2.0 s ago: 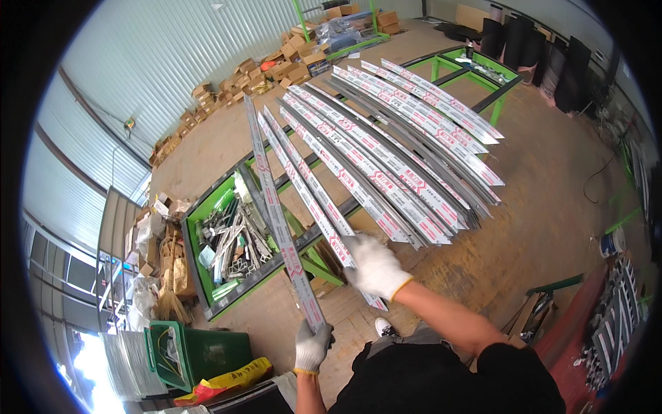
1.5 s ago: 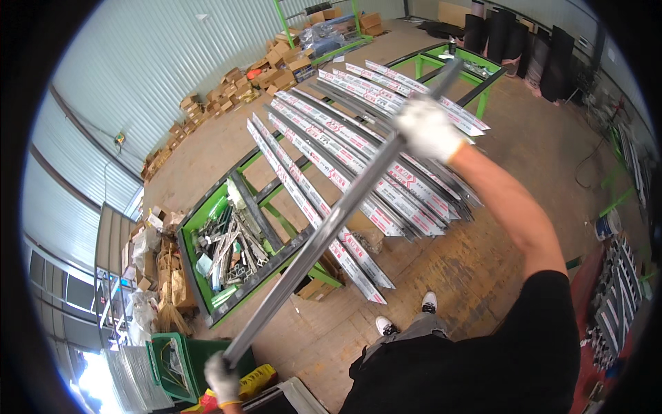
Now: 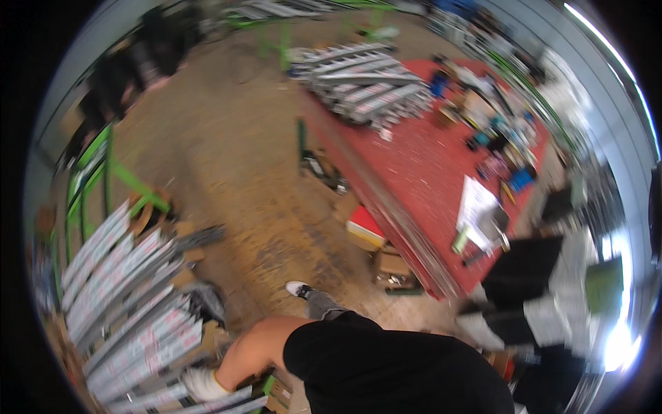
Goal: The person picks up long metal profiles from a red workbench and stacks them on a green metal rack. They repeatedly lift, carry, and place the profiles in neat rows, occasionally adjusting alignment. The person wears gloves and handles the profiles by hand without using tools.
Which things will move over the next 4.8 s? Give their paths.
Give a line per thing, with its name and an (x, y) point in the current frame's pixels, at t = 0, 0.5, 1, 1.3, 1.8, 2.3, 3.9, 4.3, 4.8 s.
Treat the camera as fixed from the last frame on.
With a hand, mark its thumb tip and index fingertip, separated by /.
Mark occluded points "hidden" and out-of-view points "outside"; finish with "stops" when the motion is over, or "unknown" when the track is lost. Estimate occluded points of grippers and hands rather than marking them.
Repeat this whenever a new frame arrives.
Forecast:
shorter metal profile with printed film: hidden hidden hidden hidden hidden (134, 413) (95, 275) (87, 276) (87, 276)
left hand: (223, 392)/(226, 385) (217, 354)/(221, 350) (219, 357)/(220, 353) (219, 359)/(220, 357) (219, 382)/(219, 380) outside (230, 389)/(242, 413) (208, 373)/(221, 385) (191, 379)/(211, 392)
right hand: (192, 388)/(190, 379) (188, 385)/(190, 381) (198, 393)/(197, 388) (204, 397)/(200, 389) (205, 394)/(205, 386) (186, 399)/(187, 386) (128, 257)/(133, 254) (121, 278)/(114, 276) (145, 329)/(138, 338)

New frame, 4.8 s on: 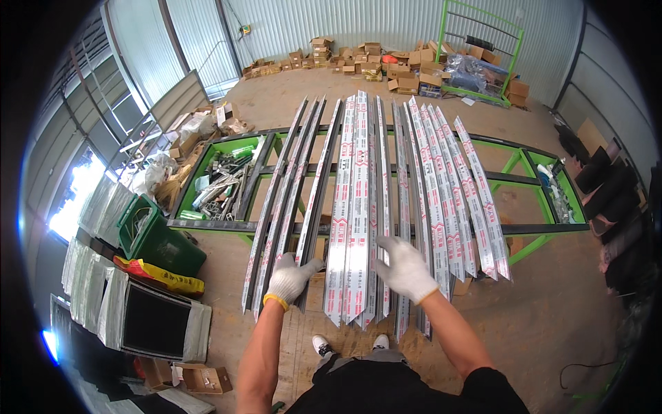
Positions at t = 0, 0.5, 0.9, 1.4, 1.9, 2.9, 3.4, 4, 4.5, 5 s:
mitred metal profile with printed film: (269, 198) (269, 198) (269, 198) (269, 198) (269, 198) (269, 198) (269, 198) (267, 195) (249, 196) (239, 199)
mitred metal profile with printed film: (282, 200) (282, 200) (282, 200) (282, 200) (282, 200) (282, 200) (282, 200) (275, 199) (256, 200) (250, 202)
mitred metal profile with printed film: (294, 200) (294, 200) (294, 200) (294, 200) (294, 200) (294, 200) (294, 200) (284, 201) (265, 203) (259, 208)
mitred metal profile with printed film: (317, 198) (282, 215) (331, 120) (340, 183) (315, 207) (302, 206) (302, 206) (297, 204) (276, 206) (270, 208)
mitred metal profile with printed film: (340, 202) (340, 202) (340, 202) (333, 188) (339, 204) (346, 204) (333, 204) (308, 206) (285, 207) (279, 210)
left hand: (314, 265)/(297, 266) (206, 367)/(196, 350) (195, 289)/(180, 273) (331, 289)/(330, 289) (320, 318)/(334, 316) (226, 318)/(223, 317) (250, 278)/(245, 275) (254, 279)/(249, 266) (235, 282)/(231, 268) (300, 298)/(294, 280)
right hand: (379, 259)/(378, 239) (322, 156)/(316, 155) (332, 132)/(342, 127) (324, 200)/(331, 206) (311, 223)/(318, 228) (334, 230)/(350, 211) (330, 235)/(336, 213) (309, 229)/(317, 208) (285, 231)/(293, 211) (363, 262)/(388, 248)

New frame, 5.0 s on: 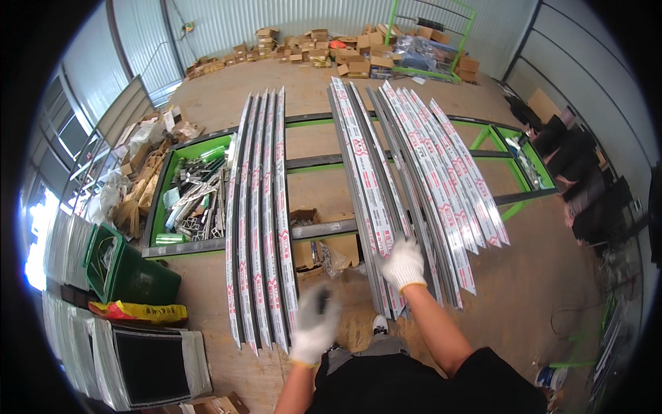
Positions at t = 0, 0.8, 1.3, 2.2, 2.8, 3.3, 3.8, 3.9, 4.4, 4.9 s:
mitred metal profile with printed film: (357, 202) (332, 200) (339, 167) (350, 175) (303, 204) (293, 211) stops
mitred metal profile with printed film: hidden hidden hidden hidden hidden hidden (366, 191) (367, 190) (360, 197) (350, 204)
pair of mitred metal profiles: hidden hidden hidden hidden hidden hidden hidden hidden (379, 206) (365, 207)
left hand: (332, 306)/(319, 288) (340, 302)/(354, 301) (314, 269)/(295, 246) (344, 285)/(325, 273) (325, 286)/(317, 285) (323, 304)/(309, 293) (391, 294)/(366, 285) (388, 292)/(364, 281) (374, 281)/(361, 281) (357, 290)/(357, 290)
right hand: (382, 253)/(401, 235) (352, 258)/(365, 236) (391, 263)/(388, 240) (325, 259)/(332, 247) (307, 260)/(314, 238) (334, 241)/(336, 231) (368, 271)/(387, 250) (363, 269)/(384, 245) (381, 251)/(377, 248) (366, 275)/(378, 266)

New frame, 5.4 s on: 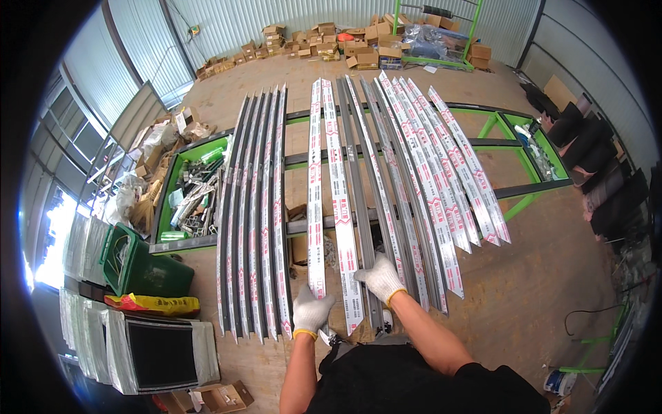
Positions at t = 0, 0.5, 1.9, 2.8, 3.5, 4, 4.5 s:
mitred metal profile with printed film: (316, 199) (304, 198) (316, 260) stops
pair of mitred metal profiles: (349, 202) (348, 201) (347, 194) (338, 190) (392, 266) (354, 275) (340, 244)
left hand: (329, 296)/(311, 288) (316, 299)/(307, 287) (354, 282)/(345, 277) (277, 390)/(252, 361) (288, 243)/(307, 222) (325, 204)/(337, 208) (325, 183)/(335, 186)
right hand: (356, 275)/(368, 261) (356, 274)/(367, 262) (347, 265)/(369, 256) (362, 172)/(337, 159) (496, 321)/(495, 286) outside (372, 392)/(373, 379)

